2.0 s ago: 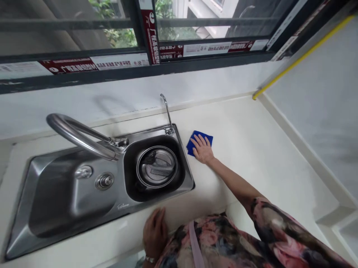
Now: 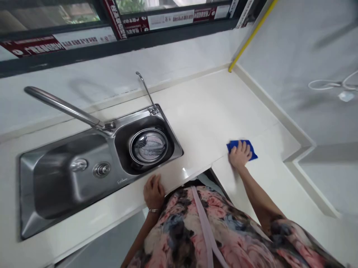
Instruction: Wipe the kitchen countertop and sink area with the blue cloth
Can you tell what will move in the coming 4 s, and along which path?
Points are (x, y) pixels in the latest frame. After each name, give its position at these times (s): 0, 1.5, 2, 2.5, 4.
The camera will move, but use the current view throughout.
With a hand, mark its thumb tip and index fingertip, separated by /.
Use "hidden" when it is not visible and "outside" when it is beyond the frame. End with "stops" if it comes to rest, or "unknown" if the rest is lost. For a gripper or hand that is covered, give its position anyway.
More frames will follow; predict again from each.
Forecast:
blue cloth: (242, 150) (174, 163) (226, 150) (212, 123) (189, 145)
left hand: (158, 183)/(159, 175) (159, 186)/(161, 177) (158, 184)/(160, 177) (157, 184)/(158, 177) (171, 163)/(175, 158)
right hand: (234, 148)/(238, 141) (169, 170)/(165, 162) (225, 155)/(222, 145) (208, 126)/(210, 118) (190, 149)/(190, 139)

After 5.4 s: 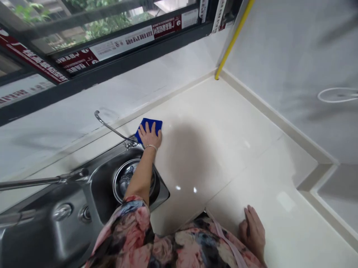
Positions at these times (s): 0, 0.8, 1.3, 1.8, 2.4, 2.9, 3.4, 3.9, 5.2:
blue cloth: (149, 130) (175, 137) (219, 189) (174, 153) (150, 129) (216, 155) (223, 193) (189, 139) (196, 96)
left hand: (159, 131)/(154, 123) (185, 142)/(182, 132) (227, 208)/(233, 193) (183, 160)/(182, 149) (163, 130)/(155, 122) (225, 166)/(227, 153) (226, 212)/(236, 200) (197, 148)/(197, 137) (206, 102)/(203, 92)

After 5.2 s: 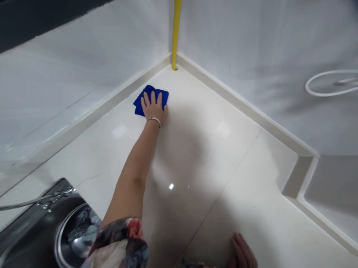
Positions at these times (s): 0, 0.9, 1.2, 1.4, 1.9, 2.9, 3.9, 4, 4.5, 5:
blue cloth: (151, 101) (219, 196) (184, 196) (144, 192) (216, 189) (154, 128) (158, 192) (159, 194) outside outside
left hand: (167, 106)/(160, 94) (230, 220)/(235, 200) (191, 212)/(197, 195) (158, 202)/(157, 185) (226, 210)/(233, 193) (169, 133)/(161, 121) (164, 205)/(169, 194) (163, 205)/(164, 194) outside/(188, 240) outside/(174, 257)
right hand: (231, 257)/(233, 247) (231, 250)/(230, 237) (233, 251)/(230, 236) (234, 252)/(231, 237) (233, 253)/(231, 237) (233, 252)/(232, 238) (233, 254)/(233, 244) stops

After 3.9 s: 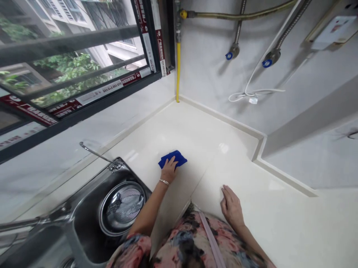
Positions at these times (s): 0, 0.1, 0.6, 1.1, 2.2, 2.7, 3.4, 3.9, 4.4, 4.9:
blue cloth: (172, 160) (173, 158) (191, 164) (189, 166) (178, 156) (178, 163) (182, 168) (184, 170) (202, 159) (213, 145)
left hand: (176, 167)/(178, 162) (175, 163)/(176, 159) (185, 162)/(187, 154) (182, 167)/(182, 153) (185, 166)/(186, 155) (186, 164)/(185, 155) (189, 170)/(189, 161) (195, 171)/(194, 160) (212, 164)/(215, 156) (224, 148)/(225, 141)

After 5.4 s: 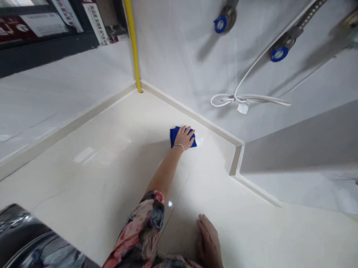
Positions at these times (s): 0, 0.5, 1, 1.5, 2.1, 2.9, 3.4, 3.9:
blue cloth: (183, 137) (100, 149) (73, 205) (140, 252) (94, 234) (37, 187) (40, 202) (72, 231)
left hand: (193, 138)/(193, 131) (114, 141)/(110, 133) (93, 192)/(86, 179) (160, 249)/(158, 225) (112, 226)/(113, 207) (51, 175)/(45, 164) (53, 191)/(37, 183) (81, 222)/(61, 216)
right hand: (203, 237)/(198, 222) (201, 235)/(198, 224) (201, 238)/(198, 225) (202, 239)/(200, 226) (204, 240)/(201, 225) (203, 241)/(201, 225) (202, 242)/(201, 226) (203, 244)/(201, 225)

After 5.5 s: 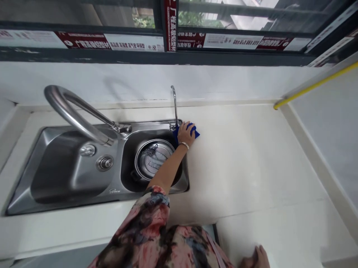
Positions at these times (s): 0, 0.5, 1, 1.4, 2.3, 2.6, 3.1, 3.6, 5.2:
blue cloth: (186, 133) (185, 131) (191, 160) (193, 180) (209, 214) (179, 215) (142, 220) (178, 194) (100, 201)
left hand: (193, 131)/(194, 125) (193, 130)/(192, 123) (197, 158)/(194, 147) (201, 184)/(201, 169) (223, 232)/(228, 216) (192, 227)/(198, 210) (154, 226)/(159, 206) (193, 195)/(188, 179) (113, 193)/(109, 182)

